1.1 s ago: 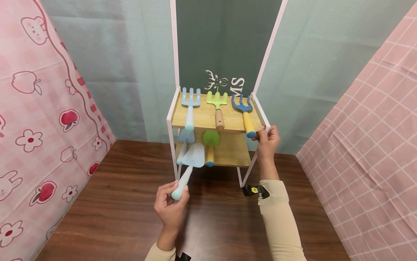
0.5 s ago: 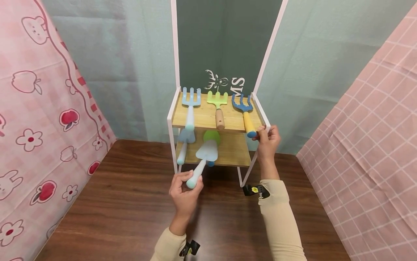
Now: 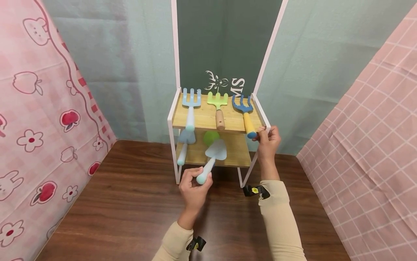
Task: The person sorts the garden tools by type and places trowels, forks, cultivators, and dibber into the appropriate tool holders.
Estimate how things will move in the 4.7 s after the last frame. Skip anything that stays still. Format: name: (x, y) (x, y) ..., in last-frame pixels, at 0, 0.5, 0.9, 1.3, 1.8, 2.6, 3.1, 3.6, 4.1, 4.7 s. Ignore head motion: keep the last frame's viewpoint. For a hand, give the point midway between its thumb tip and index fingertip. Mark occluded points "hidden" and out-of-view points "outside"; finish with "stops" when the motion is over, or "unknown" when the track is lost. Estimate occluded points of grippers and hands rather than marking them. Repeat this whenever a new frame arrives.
light blue trowel: (212, 161) (220, 159) (223, 156) (226, 155) (228, 155) (230, 155) (233, 152) (236, 150) stops
left hand: (211, 174) (219, 171) (223, 167) (228, 164) (232, 163) (240, 164) stops

